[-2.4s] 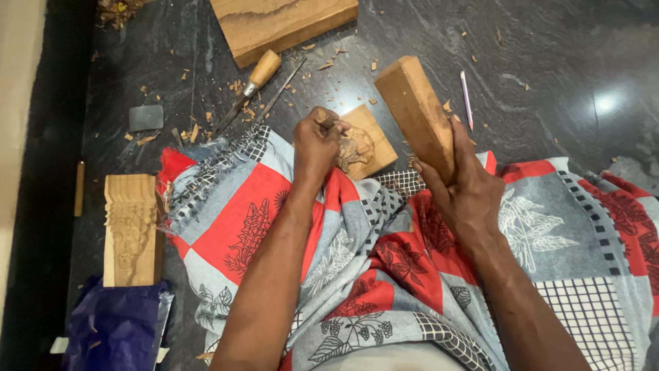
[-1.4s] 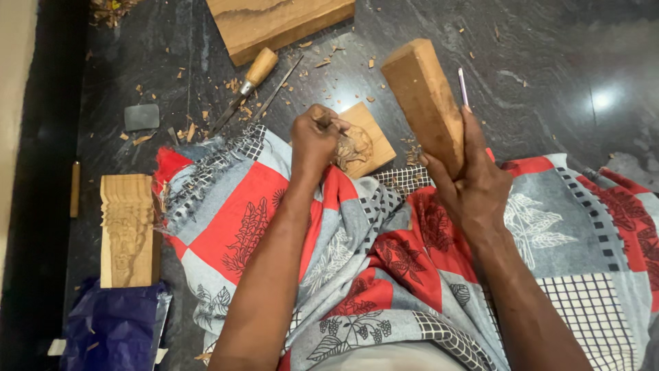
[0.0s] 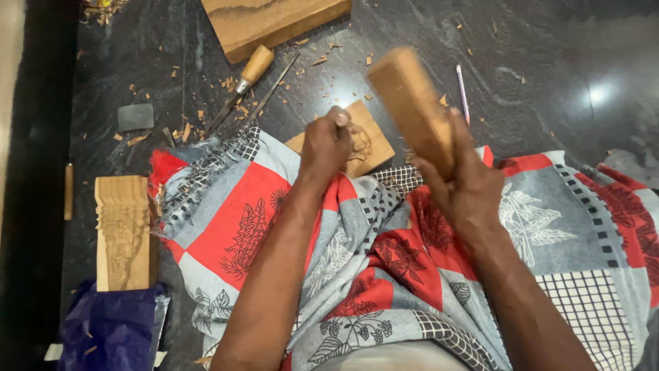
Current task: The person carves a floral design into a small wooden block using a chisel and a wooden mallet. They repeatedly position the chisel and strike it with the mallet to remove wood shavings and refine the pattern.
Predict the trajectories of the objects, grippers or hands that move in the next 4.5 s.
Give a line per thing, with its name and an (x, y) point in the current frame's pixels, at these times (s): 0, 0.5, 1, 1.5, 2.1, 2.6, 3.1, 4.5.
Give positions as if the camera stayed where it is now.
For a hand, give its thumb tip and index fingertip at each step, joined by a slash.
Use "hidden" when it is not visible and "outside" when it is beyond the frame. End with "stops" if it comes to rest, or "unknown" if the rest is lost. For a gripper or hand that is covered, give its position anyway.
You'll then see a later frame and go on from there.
rectangular wooden mallet: (416, 111) (438, 102) (428, 101) (421, 101) (442, 99) (390, 118) (432, 133) (424, 132)
thin chisel with dark wooden handle: (341, 124) (329, 122) (329, 120) (349, 125) (324, 118) (351, 124) (309, 103) (332, 108)
left hand: (343, 125)/(348, 122) (339, 127)/(346, 120) (338, 126)/(343, 116) (351, 134)/(355, 124) (336, 123)/(339, 115) (351, 131)/(358, 125) (319, 104)/(321, 101) (338, 109)/(343, 96)
right hand: (415, 161)/(457, 111) (431, 155)/(481, 105) (425, 153)/(472, 103) (415, 158)/(472, 105) (434, 152)/(481, 106) (400, 170)/(426, 117) (423, 161)/(432, 151) (414, 160)/(420, 157)

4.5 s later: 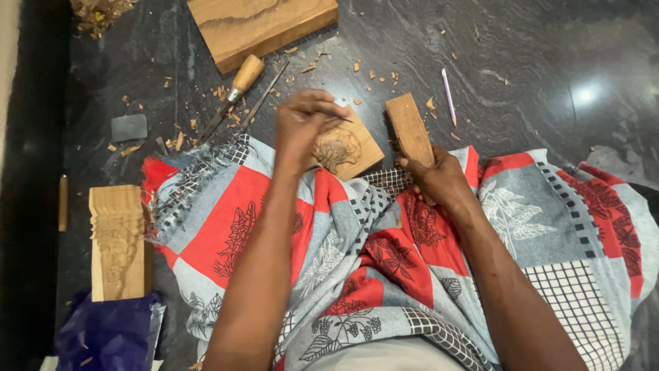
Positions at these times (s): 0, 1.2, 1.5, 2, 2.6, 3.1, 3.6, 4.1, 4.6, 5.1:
rectangular wooden mallet: (411, 134) (404, 134) (407, 133) (404, 129) (400, 124) (408, 118) (434, 67) (410, 73) (423, 74) (428, 82)
thin chisel with dark wooden handle: (321, 111) (355, 136) (316, 118) (310, 112) (312, 120) (323, 123) (336, 124) (327, 121) (333, 120) (333, 118)
left hand: (327, 113)/(331, 100) (357, 140)/(362, 140) (324, 124)/(330, 111) (322, 112)/(324, 103) (318, 122)/(323, 108) (333, 129)/(340, 118) (334, 131)/(346, 129) (338, 126)/(342, 120) (340, 133)/(350, 124) (344, 125)/(347, 119)
right hand: (402, 161)/(409, 158) (399, 161)/(405, 153) (400, 161)/(408, 157) (391, 162)/(415, 130) (402, 129)/(408, 115) (409, 161)/(408, 149) (411, 113)/(448, 88) (416, 133)/(446, 104) (415, 133)/(446, 107) (419, 143)/(449, 114)

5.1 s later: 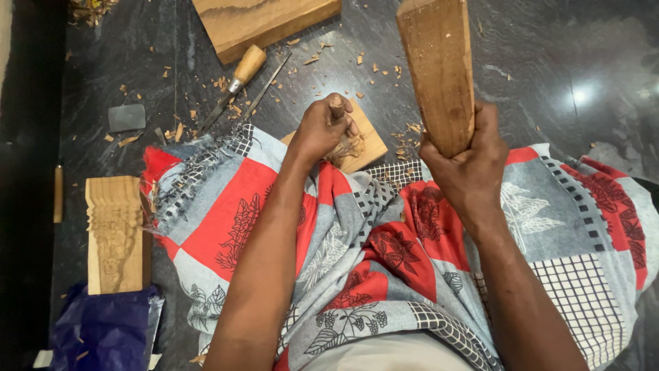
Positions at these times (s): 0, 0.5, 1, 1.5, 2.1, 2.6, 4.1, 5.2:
rectangular wooden mallet: (440, 74) (388, 91) (433, 73) (389, 105) (462, 67) (400, 75) (387, 112) (465, 96)
thin chisel with dark wooden handle: (337, 111) (349, 118) (336, 112) (352, 128) (335, 114) (344, 124) (349, 130) (335, 116)
left hand: (347, 119)/(350, 113) (353, 129)/(357, 121) (343, 122)/(351, 115) (350, 140)/(357, 133) (347, 127)/(353, 122) (350, 137)/(355, 135) (350, 142)/(359, 137) (340, 131)/(350, 108)
right hand: (429, 135)/(460, 106) (407, 150)/(429, 116) (427, 134)/(459, 108) (414, 155)/(431, 125) (440, 129)/(478, 113) (415, 140)/(439, 111) (417, 160)/(432, 128) (450, 155)/(484, 136)

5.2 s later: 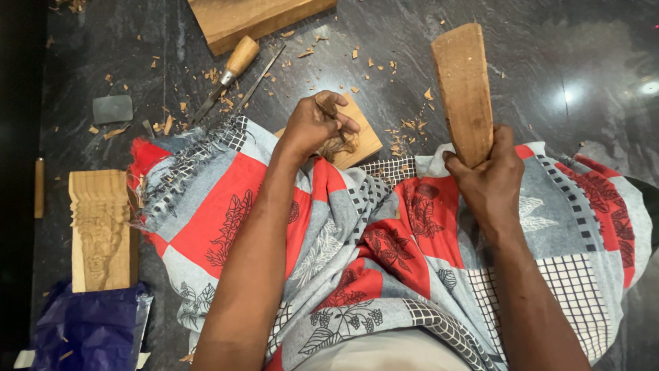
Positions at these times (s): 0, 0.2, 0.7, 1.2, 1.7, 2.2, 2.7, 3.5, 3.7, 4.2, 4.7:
rectangular wooden mallet: (463, 95) (463, 95) (399, 99) (452, 89) (527, 95) (523, 108) (519, 112) (498, 113) (487, 114) (469, 111) (479, 108)
thin chisel with dark wooden handle: (331, 111) (330, 111) (343, 121) (327, 95) (426, 127) (391, 132) (387, 129) (396, 128) (389, 125) (381, 123) (402, 133)
left hand: (336, 127)/(346, 103) (335, 126)/(345, 104) (344, 133)/(357, 125) (347, 95)/(347, 88) (433, 128)/(433, 107) (416, 123)/(413, 103) (413, 118)/(407, 113) (422, 124)/(421, 116) (413, 120)/(412, 113) (402, 115)/(399, 108) (423, 131)/(423, 122)
right hand: (446, 154)/(481, 135) (446, 154)/(482, 135) (429, 149)/(448, 118) (444, 149)/(472, 129) (485, 146)/(496, 146) (482, 159)/(490, 154) (478, 166)/(492, 159) (460, 163)/(489, 154) (455, 165)/(482, 154) (442, 161)/(477, 143) (449, 158)/(483, 126)

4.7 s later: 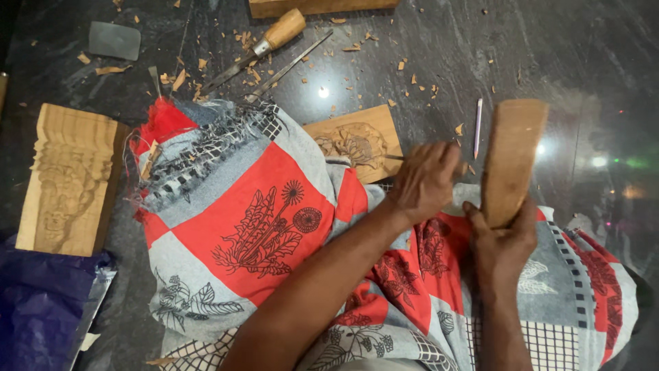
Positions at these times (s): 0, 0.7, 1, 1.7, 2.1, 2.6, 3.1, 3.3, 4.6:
rectangular wooden mallet: (513, 163) (516, 167) (514, 166) (485, 163) (482, 170) (491, 171) (476, 173) (476, 173) (453, 153)
thin chisel with dark wooden handle: (425, 162) (414, 153) (413, 152) (410, 153) (408, 157) (411, 157) (408, 152) (391, 108) (322, 57)
left hand: (446, 165)/(451, 157) (437, 152)/(438, 142) (437, 152)/(437, 147) (432, 158)/(433, 149) (426, 164)/(431, 153) (438, 160)/(436, 154) (429, 158)/(431, 147) (398, 104)/(393, 114) (336, 56)/(335, 48)
right hand: (469, 202)/(511, 181) (474, 209)/(507, 193) (474, 209)/(504, 194) (455, 208)/(483, 189) (449, 211)/(486, 192) (455, 212)/(481, 195) (446, 215)/(472, 195) (441, 210)/(461, 194) (416, 190)/(442, 175)

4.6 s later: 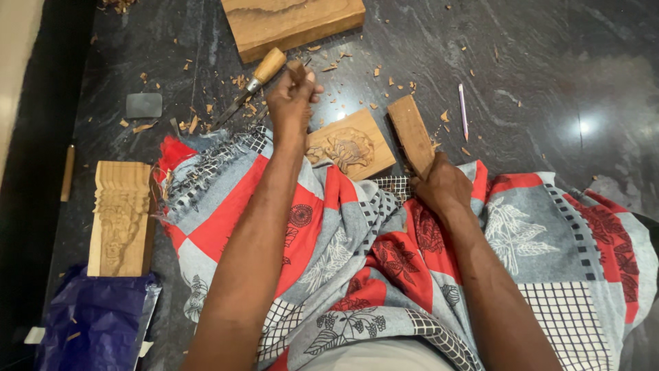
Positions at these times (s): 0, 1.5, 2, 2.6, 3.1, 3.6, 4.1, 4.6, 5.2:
thin chisel with dark wooden handle: (300, 82) (285, 90) (282, 87) (295, 84) (326, 102) (320, 99) (318, 96) (318, 96) (307, 90)
left hand: (311, 79)/(309, 73) (278, 69)/(281, 65) (282, 74)/(280, 67) (299, 77)/(296, 74) (333, 101)/(330, 93) (325, 95)/(323, 89) (322, 92)/(321, 83) (322, 91)/(322, 84) (312, 85)/(309, 81)
right hand: (411, 182)/(436, 164) (370, 156)/(376, 119) (396, 124)/(421, 88) (413, 183)/(431, 160) stops

